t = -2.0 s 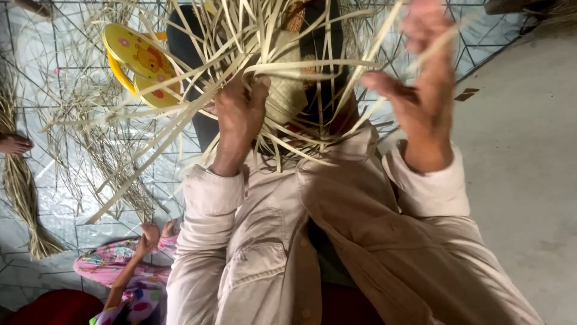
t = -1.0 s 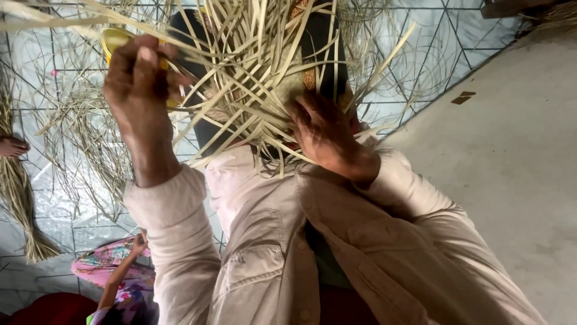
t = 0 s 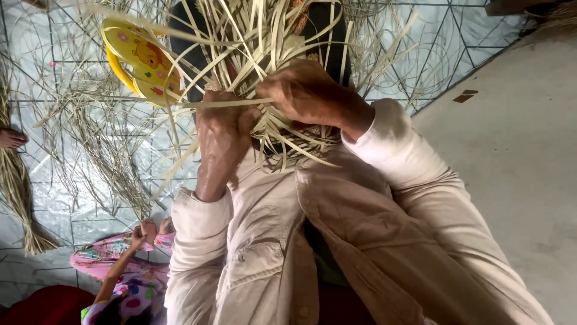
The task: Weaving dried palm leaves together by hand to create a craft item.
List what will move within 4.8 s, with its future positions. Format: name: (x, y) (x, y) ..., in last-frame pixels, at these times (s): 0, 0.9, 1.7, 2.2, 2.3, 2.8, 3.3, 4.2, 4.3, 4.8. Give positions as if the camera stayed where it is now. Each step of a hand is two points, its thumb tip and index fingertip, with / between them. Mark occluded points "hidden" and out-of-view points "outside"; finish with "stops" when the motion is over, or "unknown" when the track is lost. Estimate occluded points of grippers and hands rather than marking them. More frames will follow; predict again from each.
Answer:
partly woven palm leaf basket: (270, 79) (274, 79) (274, 81) (274, 81) (275, 82) (278, 83) (277, 86) (277, 86) (275, 84) (280, 90)
left hand: (260, 108)/(250, 112) (259, 103)/(266, 104) (265, 115)/(256, 109) (268, 116)/(258, 110) (268, 121)/(257, 110) (197, 102)/(201, 105) (155, 134)/(156, 122) (248, 102)/(255, 102) (246, 104)/(251, 102) (256, 108)/(257, 106)
right hand: (274, 89)/(283, 100) (276, 106)/(286, 102) (281, 109)/(294, 110) (274, 113)/(292, 112) (274, 113)/(293, 112) (285, 140)/(307, 133) (267, 150)/(279, 135) (317, 131)/(305, 112) (361, 111)/(357, 84) (555, 76)/(559, 66)

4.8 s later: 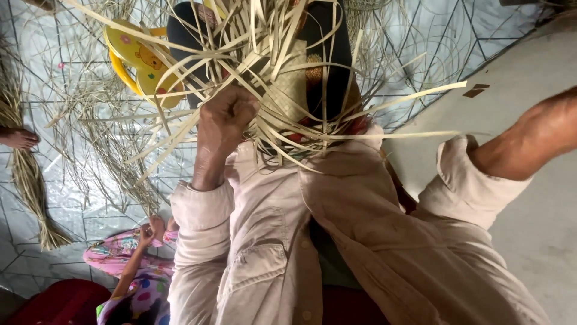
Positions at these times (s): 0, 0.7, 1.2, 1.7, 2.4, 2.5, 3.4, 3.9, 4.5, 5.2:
partly woven palm leaf basket: (278, 88) (274, 84) (284, 84) (265, 81) (260, 80) (259, 80) (266, 91) (259, 76) (271, 76) (273, 77)
left hand: (254, 106)/(255, 105) (259, 99)/(260, 99) (255, 106)/(258, 108) (250, 110)/(245, 104) (245, 113)/(246, 107) (246, 114)/(247, 108) (245, 116)/(242, 112) (239, 113)/(245, 102) (247, 99)/(252, 99) (257, 102)/(260, 105)
right hand: (565, 67)/(570, 57) (278, 85)/(285, 76) (220, 179)/(217, 176) (277, 98)/(268, 98) (269, 95)/(259, 95) (265, 99)/(254, 94) (223, 77)/(226, 86) (251, 108)/(264, 112) (289, 94)/(284, 91) (273, 102)/(287, 107)

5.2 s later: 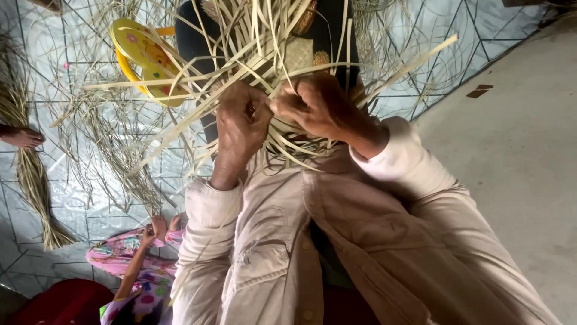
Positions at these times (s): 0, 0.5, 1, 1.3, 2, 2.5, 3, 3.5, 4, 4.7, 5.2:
partly woven palm leaf basket: (278, 77) (279, 82) (283, 94) (278, 80) (284, 76) (282, 79) (280, 80) (282, 84) (281, 85) (290, 81) (289, 81)
left hand: (261, 101)/(264, 105) (268, 102)/(267, 103) (265, 105)/(261, 110) (264, 90)/(265, 99) (271, 92)/(268, 99) (269, 86)/(265, 101) (275, 89)/(272, 83) (273, 94)/(270, 94) (276, 94)/(270, 96) (277, 87)/(278, 98) (305, 108)/(304, 98)
right hand: (278, 102)/(291, 107) (260, 101)/(264, 93) (255, 86)/(271, 83) (279, 94)/(293, 103) (304, 95)/(302, 93) (294, 92)/(302, 91) (278, 76)/(287, 91) (294, 68)/(286, 68) (281, 72)/(287, 78) (293, 109)/(297, 112) (480, 73)/(554, 12)

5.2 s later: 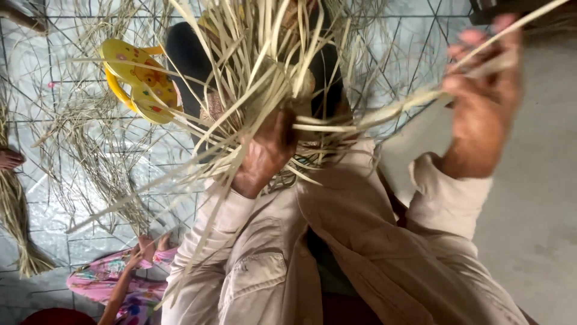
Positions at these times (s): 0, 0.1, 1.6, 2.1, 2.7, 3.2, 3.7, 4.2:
partly woven palm leaf basket: (275, 88) (270, 88) (270, 100) (266, 98) (268, 91) (275, 85) (248, 85) (257, 90)
left hand: (292, 114)/(290, 104) (295, 118)/(295, 111) (232, 80)/(237, 85) (125, 98)/(124, 85) (229, 241)/(204, 135) (272, 122)/(258, 110) (190, 113)/(184, 101) (225, 92)/(227, 91)
right hand: (448, 79)/(505, 25) (525, 84)/(567, 62) (285, 139)/(286, 123) (289, 125)/(287, 106) (281, 126)/(299, 126) (289, 114)/(303, 110) (280, 151)/(290, 149) (264, 160)/(269, 156)

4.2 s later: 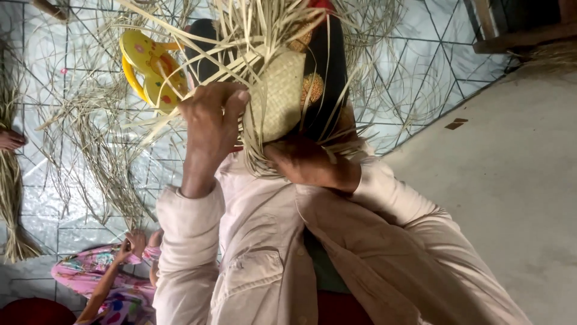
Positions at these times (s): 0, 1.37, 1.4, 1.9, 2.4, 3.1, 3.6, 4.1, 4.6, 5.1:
partly woven palm leaf basket: (270, 92) (277, 94) (278, 95) (290, 98) (288, 94) (289, 102) (290, 96) (291, 99) (289, 101) (282, 107)
left hand: (240, 91)/(241, 91) (259, 114)/(245, 125) (261, 117)/(247, 129) (277, 115)/(265, 131) (283, 112)/(274, 126) (307, 120)/(305, 136) (292, 115)/(287, 115) (291, 108)/(280, 123) (275, 141)/(277, 104) (276, 163)/(275, 144)
right hand: (270, 161)/(274, 157) (335, 150)/(327, 133) (341, 149)/(332, 133) (362, 125)/(366, 103) (290, 114)/(283, 104) (320, 105)/(323, 111) (298, 120)/(300, 115) (259, 202)/(254, 195) (298, 98)/(293, 96) (289, 94)/(284, 88)

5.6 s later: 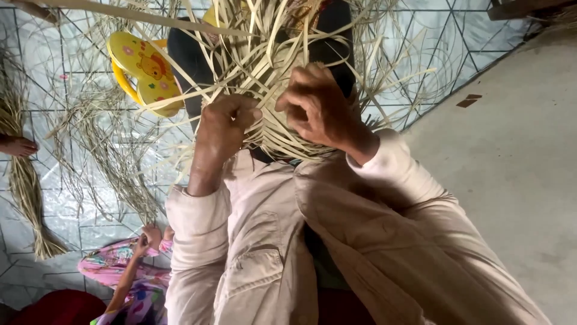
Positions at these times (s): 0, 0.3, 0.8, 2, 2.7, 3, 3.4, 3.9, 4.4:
left hand: (256, 114)/(256, 106) (260, 109)/(258, 110) (259, 108)/(258, 110) (255, 107)/(252, 109) (253, 103)/(257, 109) (264, 107)/(265, 108) (260, 126)/(256, 107) stops
right hand: (289, 108)/(285, 108) (275, 104)/(281, 108) (270, 107)/(283, 113) (273, 125)/(289, 126) (271, 110)/(276, 105) (279, 106)/(284, 101) (266, 121)/(273, 90) (265, 110)/(271, 80) (263, 107)/(271, 72)

